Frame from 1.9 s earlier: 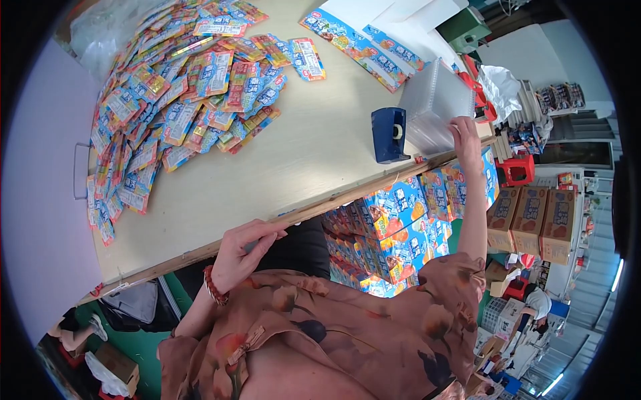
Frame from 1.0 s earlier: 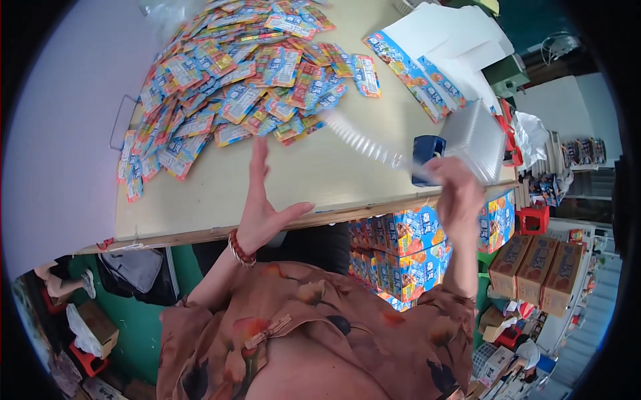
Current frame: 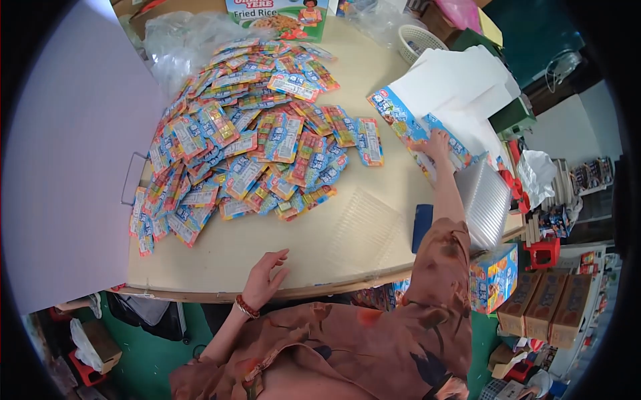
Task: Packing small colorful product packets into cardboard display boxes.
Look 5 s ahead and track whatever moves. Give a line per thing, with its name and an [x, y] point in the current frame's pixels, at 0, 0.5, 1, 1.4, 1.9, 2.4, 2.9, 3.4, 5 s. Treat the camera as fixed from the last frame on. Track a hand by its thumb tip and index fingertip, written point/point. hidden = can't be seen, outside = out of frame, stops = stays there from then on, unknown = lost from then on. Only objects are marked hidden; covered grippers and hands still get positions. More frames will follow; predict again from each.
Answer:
clear ribbed plastic tray: [363, 228] [363, 228] [363, 228] [363, 228] [363, 228] [363, 228] [363, 228] [368, 207] hidden
blue and white cardboard display box: [463, 120] [298, 130] [209, 241] [200, 227] [239, 252] [250, 247] [246, 233] [248, 232] [261, 260]
left hand: [287, 271]/[288, 251] [298, 225]/[254, 185] [218, 223]/[197, 199] [212, 229]/[212, 208] [249, 267]/[243, 236] [261, 281]/[257, 242] [266, 276]/[261, 248] [264, 274]/[261, 247] [216, 288]/[212, 259]
right hand: [414, 146]/[433, 131] [348, 194]/[358, 191] [257, 229]/[269, 228] [270, 213]/[264, 204] [275, 220]/[274, 212] [281, 231]/[257, 220] [332, 228]/[329, 219] [376, 225]/[386, 213] [303, 251]/[314, 228]

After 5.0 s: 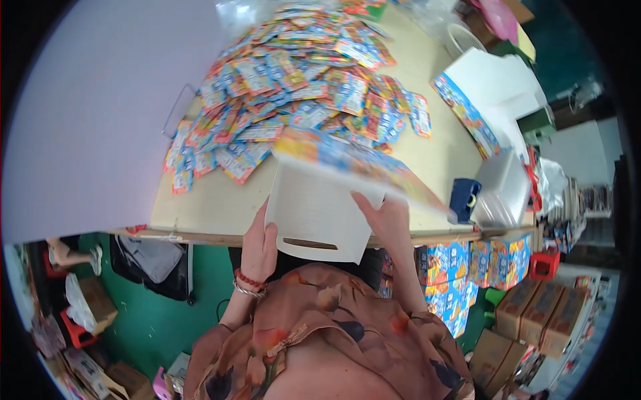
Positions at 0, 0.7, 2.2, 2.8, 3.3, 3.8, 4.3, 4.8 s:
blue and white cardboard display box: [329, 200] [453, 160] stops
thick stack of colorful packets: hidden hidden [372, 125] [368, 136] [356, 157] [355, 169] [331, 205] [338, 208]
left hand: [273, 225]/[274, 194] [350, 240]/[356, 204] [363, 146]/[355, 133] [331, 173]/[327, 170] [334, 190]/[327, 178] [335, 217]/[330, 190] [323, 225]/[298, 175] [323, 221]/[321, 188]
right hand: [363, 200]/[375, 181] [467, 171]/[478, 170] [375, 129]/[382, 128] [372, 141]/[383, 139] [369, 157]/[364, 152] [367, 177]/[373, 157] [349, 217]/[339, 181] [372, 203]/[365, 196]

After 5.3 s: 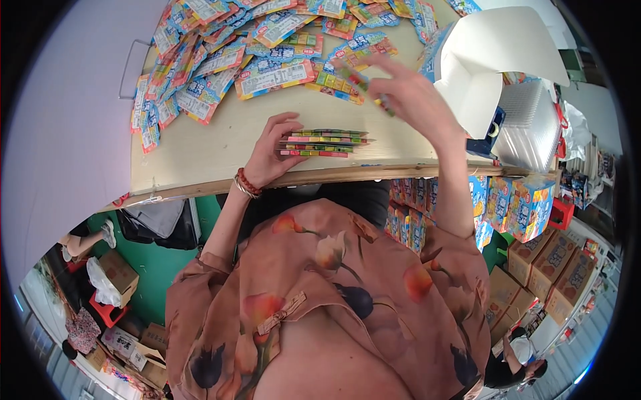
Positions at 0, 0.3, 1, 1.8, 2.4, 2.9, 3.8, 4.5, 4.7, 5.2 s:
thick stack of colorful packets: [322, 143] [324, 137] [324, 142] [318, 142] [296, 146] [298, 145] [285, 150] [287, 149] [290, 148] [285, 148]
colorful packet with white label: [274, 75] [274, 75] [274, 75] [274, 75] [274, 75] [274, 75] [274, 75] [282, 89] [292, 73] [324, 92]
left hand: [304, 157]/[302, 122] [311, 159]/[298, 103] [308, 157]/[304, 125] [307, 160]/[284, 101] [284, 162]/[275, 128] [288, 159]/[279, 128] [284, 169]/[233, 110] [278, 169]/[265, 134] [278, 165]/[267, 130] [273, 169]/[265, 129]
right hand: [389, 102]/[377, 98] [328, 117]/[317, 118] [398, 96]/[392, 94] [368, 112]/[352, 104] [320, 97]/[317, 100] [303, 61]/[315, 45] [252, 145]/[252, 113] [294, 97]/[288, 77] [303, 68]/[289, 47] [316, 87]/[323, 85]

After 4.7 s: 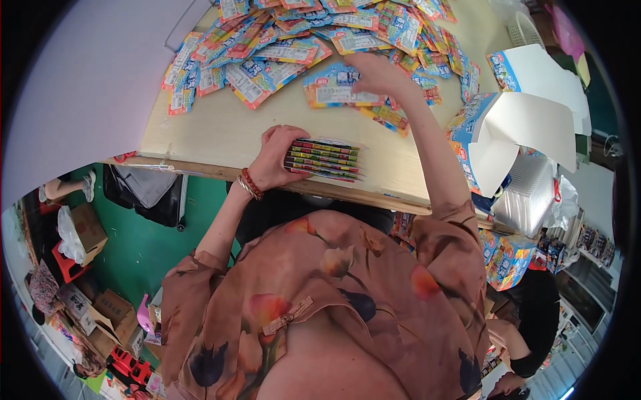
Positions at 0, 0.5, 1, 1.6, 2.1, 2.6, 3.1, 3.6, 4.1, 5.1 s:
thick stack of colorful packets: [322, 159] [318, 158] [324, 147] [328, 152] [327, 152] [329, 147] [331, 142] [330, 145] [326, 146] [322, 145]
colorful packet with white label: [340, 88] [374, 119] hidden hidden hidden hidden hidden hidden hidden hidden
left hand: [304, 172]/[307, 135] [299, 174]/[306, 134] [306, 171]/[294, 99] [307, 172]/[309, 114] [310, 173]/[313, 117] [312, 172]/[291, 94] [319, 168]/[292, 96] [315, 170]/[300, 98] [305, 172]/[297, 105] [303, 173]/[295, 105]
right hand: [353, 87]/[346, 63] [369, 112]/[376, 112] [365, 94]/[347, 88] [405, 46]/[412, 28] [430, 96]/[437, 84] [382, 145]/[368, 128] [378, 147]/[368, 114] [381, 156]/[374, 120] [387, 145]/[370, 117] [362, 146]/[368, 120]

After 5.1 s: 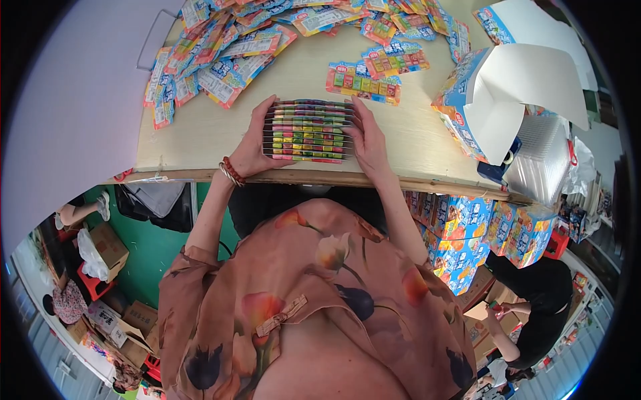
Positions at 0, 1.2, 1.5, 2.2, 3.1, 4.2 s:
thick stack of colorful packets: [307, 131] [306, 131] [304, 135] [508, 116] [480, 131] [482, 141]
left hand: [293, 162]/[273, 95] [295, 161]/[273, 100] [287, 167]/[269, 98] [475, 108]/[509, 81] [466, 130]/[474, 93] [480, 138]/[487, 113]
right hand: [352, 126]/[353, 98] [349, 156]/[349, 95] [327, 163]/[335, 109] [487, 144]/[520, 116] [482, 151]/[484, 151] [503, 120]/[502, 116]

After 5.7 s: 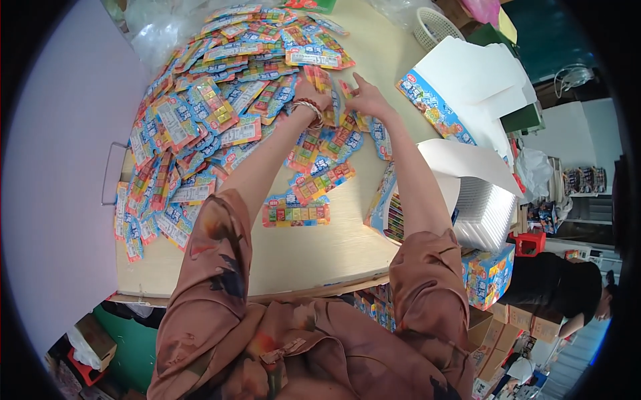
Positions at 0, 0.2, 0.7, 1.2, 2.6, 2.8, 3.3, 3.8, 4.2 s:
small stack of colorful packets: [327, 92] [323, 107] [309, 132] [305, 152] [261, 231] [247, 253] [263, 250] [263, 250] [258, 250]
left hand: [337, 100]/[318, 85] [330, 93]/[333, 98] [316, 136]/[312, 125] [314, 166]/[296, 145] [271, 251]/[213, 223] [247, 267]/[223, 226] [241, 266]/[242, 237] [239, 265]/[243, 238] [237, 266]/[237, 236]
right hand: [348, 109]/[358, 77] [329, 104]/[341, 82] [337, 138]/[356, 119] [333, 128]/[346, 111] [270, 261]/[267, 213] [264, 268]/[250, 237] [354, 199]/[354, 196] [299, 301]/[296, 294] [318, 197]/[329, 180]

